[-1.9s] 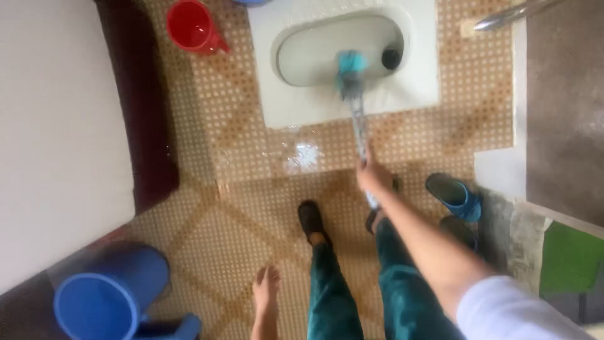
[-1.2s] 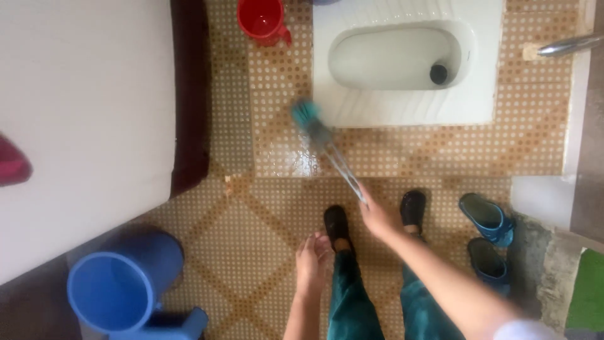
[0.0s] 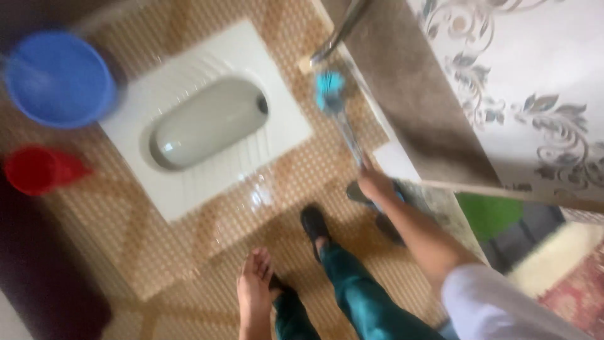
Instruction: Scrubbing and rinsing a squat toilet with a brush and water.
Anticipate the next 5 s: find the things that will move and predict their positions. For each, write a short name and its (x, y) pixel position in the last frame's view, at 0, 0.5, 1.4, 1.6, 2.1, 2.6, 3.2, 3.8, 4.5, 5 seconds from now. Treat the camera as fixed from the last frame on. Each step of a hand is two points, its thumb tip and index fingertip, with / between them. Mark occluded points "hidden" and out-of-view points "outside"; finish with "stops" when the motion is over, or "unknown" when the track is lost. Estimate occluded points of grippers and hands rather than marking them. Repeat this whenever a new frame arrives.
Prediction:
grey toilet brush with teal bristles: (343, 125) (299, 99) (211, 84) (199, 88) (203, 62) (303, 65) (266, 90) (182, 94) (186, 93) (167, 115)
blue plastic basin: (59, 79) (59, 79) (59, 79) (59, 79) (59, 79) (59, 79) (59, 79) (59, 79) (84, 76) (119, 20)
left hand: (247, 257)/(259, 251) (235, 204)/(249, 196) (207, 182)/(217, 177) (187, 175)/(199, 169) (196, 167)/(209, 165) (214, 167)/(228, 162) (229, 160)/(240, 150) (201, 142)/(206, 142) (259, 179)/(256, 177) (202, 155)/(205, 152)
right hand: (361, 167)/(366, 154) (328, 145)/(330, 128) (252, 136)/(252, 119) (245, 135)/(243, 115) (245, 110)/(244, 94) (312, 104)/(317, 95) (300, 136)/(300, 118) (206, 118)/(215, 122) (131, 94)/(137, 98) (175, 22)/(175, 21)

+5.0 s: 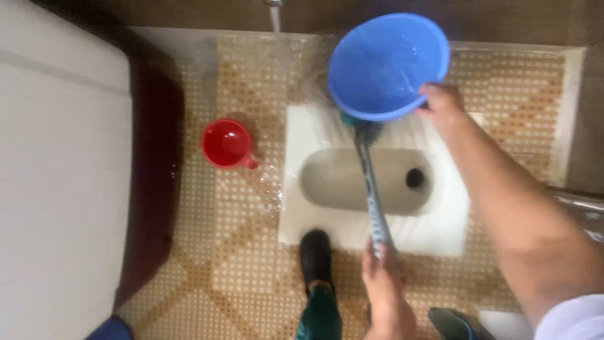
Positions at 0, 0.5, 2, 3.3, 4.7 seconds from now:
grey toilet brush with teal bristles: (369, 179) (401, 206) (382, 193) (397, 147) (488, 198)
blue plastic basin: (388, 67) (526, 173) (388, 77) (271, 75) (271, 75)
left hand: (384, 248)/(379, 235) (407, 269)/(399, 252) (406, 258)/(396, 240) (410, 284)/(417, 272) (428, 299)/(438, 297)
right hand: (421, 87)/(420, 84) (558, 190)/(557, 187) (414, 88)/(414, 88) (422, 191)/(421, 171) (479, 250)/(488, 236)

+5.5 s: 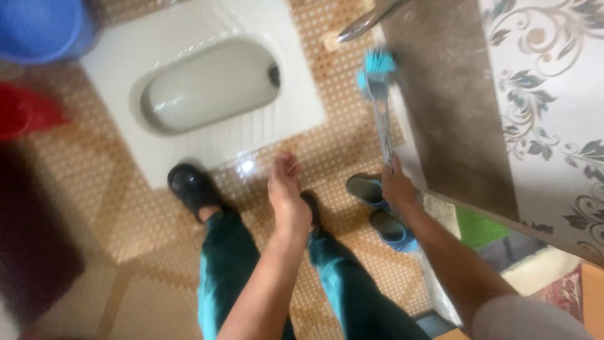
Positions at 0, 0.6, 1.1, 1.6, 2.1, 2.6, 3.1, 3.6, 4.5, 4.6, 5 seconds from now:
grey toilet brush with teal bristles: (382, 118) (263, 184) (197, 228) (247, 213) (222, 186) (283, 84) (179, 113) (180, 127) (280, 97) (267, 106) (252, 93)
left hand: (279, 164)/(290, 159) (196, 263)/(213, 244) (154, 328)/(173, 304) (138, 331)/(160, 307) (173, 303)/(197, 282) (177, 222)/(200, 208) (148, 184)/(164, 173) (108, 161)/(131, 146) (146, 157)/(171, 145) (151, 155)/(174, 143) (149, 157)/(178, 145)
right hand: (387, 177)/(394, 166) (303, 231)/(303, 210) (238, 265)/(236, 242) (282, 263)/(284, 241) (255, 228)/(258, 211) (324, 110)/(317, 102) (191, 124)/(190, 134) (196, 151)/(192, 151) (285, 134)/(289, 107) (260, 141)/(272, 122) (266, 112)/(268, 108)

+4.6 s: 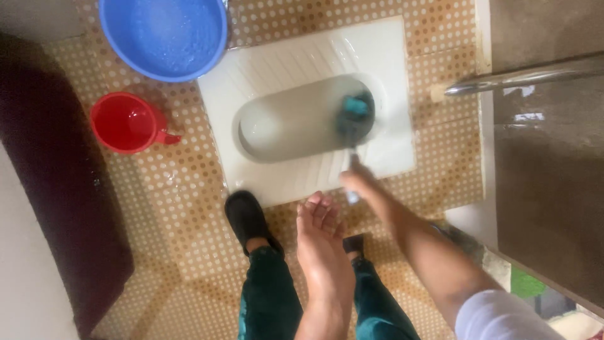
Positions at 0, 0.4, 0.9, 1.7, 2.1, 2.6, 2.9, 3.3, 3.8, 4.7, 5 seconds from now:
grey toilet brush with teal bristles: (353, 142) (350, 131) (343, 136) (386, 129) (405, 136) (352, 56) (326, 55) (298, 112) (369, 76) (402, 53) (347, 36)
left hand: (300, 209)/(322, 198) (299, 212)/(323, 201) (296, 223)/(316, 208) (310, 211)/(327, 197) (313, 209)/(333, 195) (322, 199)/(345, 186) (311, 198)/(334, 188) (299, 200)/(322, 187) (302, 207)/(323, 192) (314, 192)/(337, 184) (311, 186)/(333, 176)
right hand: (341, 176)/(352, 157) (362, 154)/(361, 148) (355, 163)/(352, 154) (441, 146)/(420, 133) (468, 183)/(454, 154) (359, 128)/(370, 107) (347, 136)/(354, 109) (335, 178)/(337, 153) (385, 143)/(394, 120) (399, 104)/(402, 108) (353, 96)/(362, 74)

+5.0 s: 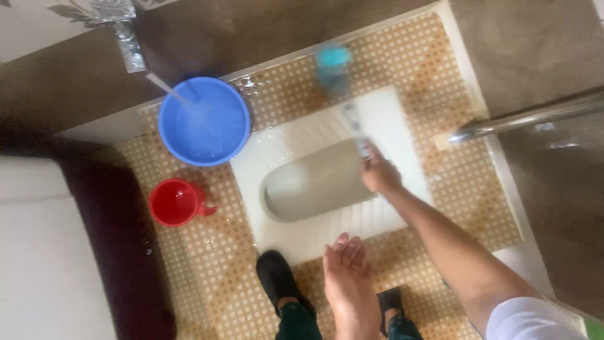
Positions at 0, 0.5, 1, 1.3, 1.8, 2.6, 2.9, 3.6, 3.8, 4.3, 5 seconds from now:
grey toilet brush with teal bristles: (349, 111) (406, 112) (441, 143) (480, 235) (516, 249) (379, 264) (319, 283) (384, 338) (383, 322) (392, 263) (435, 236)
left hand: (326, 250)/(346, 238) (317, 249)/(338, 238) (334, 245)/(356, 238) (346, 249)/(365, 242) (379, 259)/(396, 259) (304, 339)/(323, 331) outside outside outside outside (374, 293)/(398, 280)
right hand: (362, 158)/(367, 139) (404, 160)/(407, 156) (443, 186)/(454, 170) (479, 297)/(491, 279) (519, 308)/(528, 290) (410, 336)/(414, 310) (337, 339)/(344, 313) outside outside (420, 329)/(421, 302) (465, 307)/(464, 288)

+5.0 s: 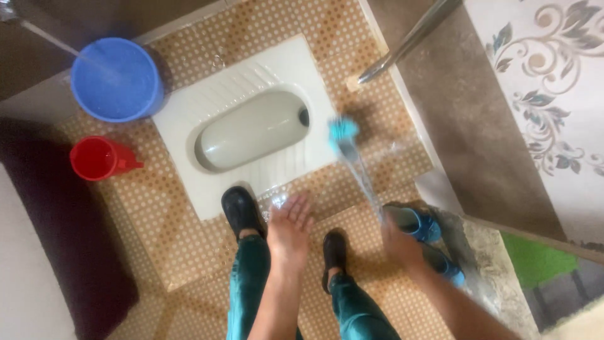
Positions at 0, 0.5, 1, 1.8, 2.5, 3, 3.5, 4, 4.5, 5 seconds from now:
grey toilet brush with teal bristles: (359, 170) (341, 123) (288, 95) (302, 96) (345, 98) (351, 29) outside outside stops
blue plastic basin: (116, 80) (116, 80) (116, 80) (116, 80) (116, 80) (116, 80) (116, 80) (116, 80) (158, 84) (194, 85)
left hand: (271, 205)/(296, 194) (276, 158)/(302, 151) (244, 152)/(266, 143) (234, 167)/(254, 155) (283, 159)/(302, 151) (293, 157)/(309, 154) (284, 140)/(305, 135) (251, 161)/(272, 149) (276, 176)/(292, 167) (275, 174)/(291, 170)
right hand: (384, 228)/(386, 214) (350, 166)/(357, 151) (301, 138)/(307, 124) (310, 136)/(313, 119) (351, 135)/(361, 133) (382, 41)/(392, 41) outside (120, 48)/(113, 54) (182, 88)/(197, 91) (216, 88)/(217, 90)

